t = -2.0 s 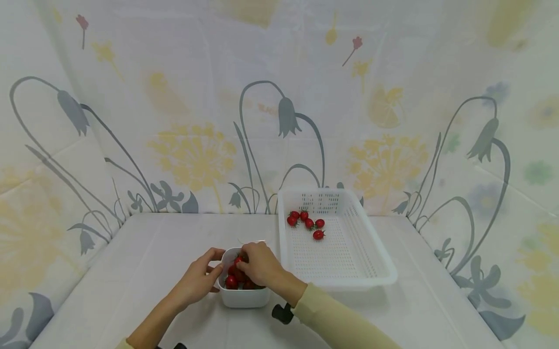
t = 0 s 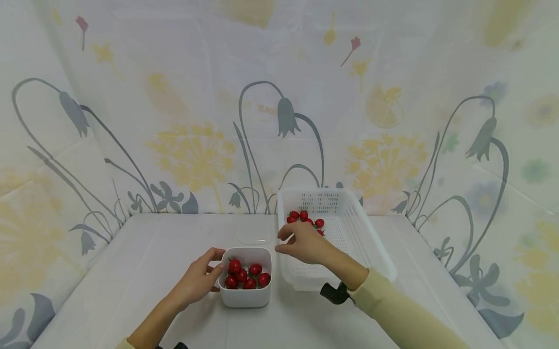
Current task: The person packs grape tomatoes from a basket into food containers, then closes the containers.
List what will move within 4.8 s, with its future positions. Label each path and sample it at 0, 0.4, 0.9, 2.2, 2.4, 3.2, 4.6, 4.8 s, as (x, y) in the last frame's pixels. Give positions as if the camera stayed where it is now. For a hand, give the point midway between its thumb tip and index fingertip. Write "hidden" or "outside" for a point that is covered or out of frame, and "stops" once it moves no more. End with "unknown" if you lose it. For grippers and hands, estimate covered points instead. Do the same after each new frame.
red grape tomato: (321, 233) (321, 233) (321, 233) (318, 234) (318, 235) (312, 240) (290, 235) (289, 236)
right hand: (280, 244) (305, 229) (322, 221) (325, 227) (324, 229) (312, 238) (293, 231) (290, 231)

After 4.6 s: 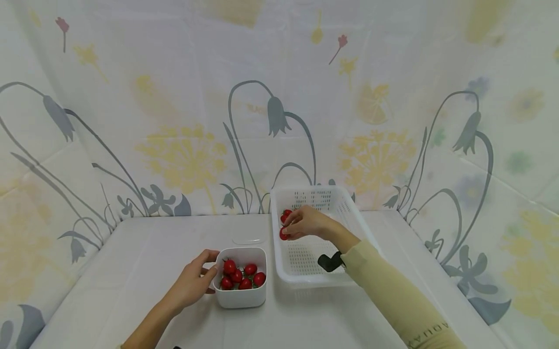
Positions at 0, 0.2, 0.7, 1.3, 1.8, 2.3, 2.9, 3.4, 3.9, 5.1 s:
red grape tomato: (284, 234) (282, 235) (272, 243) (255, 256) (241, 265) (235, 273) (230, 273) (224, 275) stops
right hand: (286, 230) (284, 230) (273, 238) (257, 252) (242, 264) (238, 272) (238, 274) (239, 275) (248, 266) (305, 217)

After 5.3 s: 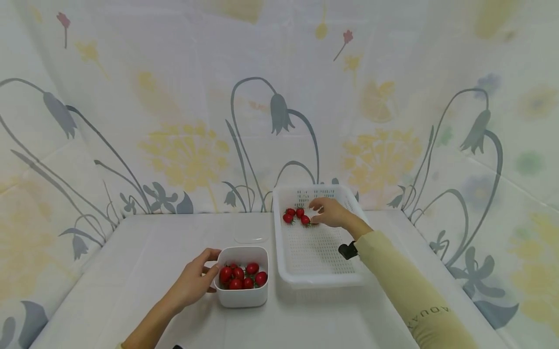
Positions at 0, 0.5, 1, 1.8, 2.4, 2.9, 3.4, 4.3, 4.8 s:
red grape tomato: (315, 221) (316, 220) (315, 224) (309, 229) (297, 231) (288, 231) (287, 232) (280, 237) (254, 254)
right hand: (312, 214) (315, 220) (319, 224) (311, 229) (301, 233) (292, 233) (291, 234) (282, 241) (258, 257)

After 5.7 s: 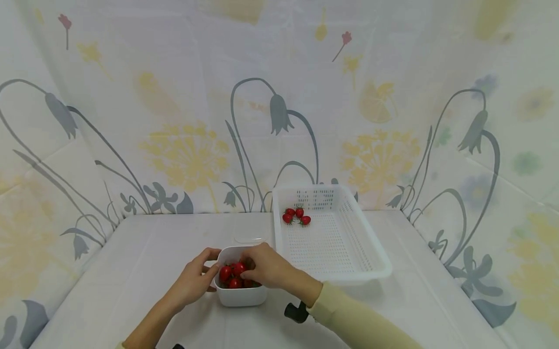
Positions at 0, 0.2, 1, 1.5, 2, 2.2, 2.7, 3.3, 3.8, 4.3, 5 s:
red grape tomato: (305, 220) (305, 220) (305, 220) (305, 220) (305, 220) (305, 220) (305, 220) (305, 220) (306, 222) (304, 231) (293, 232)
right hand: (241, 270) (243, 272) (247, 268) (250, 264) (253, 265) (261, 259) (289, 231) (304, 215) (308, 223) (306, 232) (295, 234)

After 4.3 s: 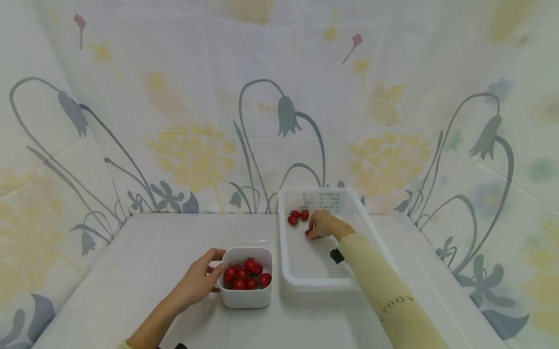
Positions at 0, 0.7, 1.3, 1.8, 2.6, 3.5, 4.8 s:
red grape tomato: (309, 234) (299, 235) (294, 238) (279, 241) (240, 259) (239, 265) (242, 263)
right hand: (311, 234) (301, 236) (297, 239) (281, 243) (243, 259) (240, 265) (257, 252)

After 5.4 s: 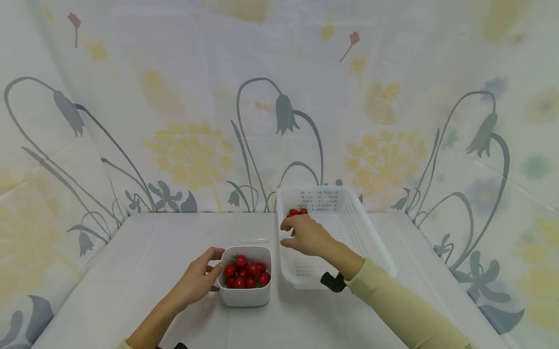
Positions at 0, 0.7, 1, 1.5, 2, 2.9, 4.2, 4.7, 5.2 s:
red grape tomato: (291, 219) (291, 219) (291, 219) (291, 219) (290, 222) (290, 225) (288, 231) (273, 241) (253, 257)
right hand: (284, 237) (299, 217) (297, 218) (296, 222) (295, 223) (294, 225) (291, 231) (277, 241) (256, 257)

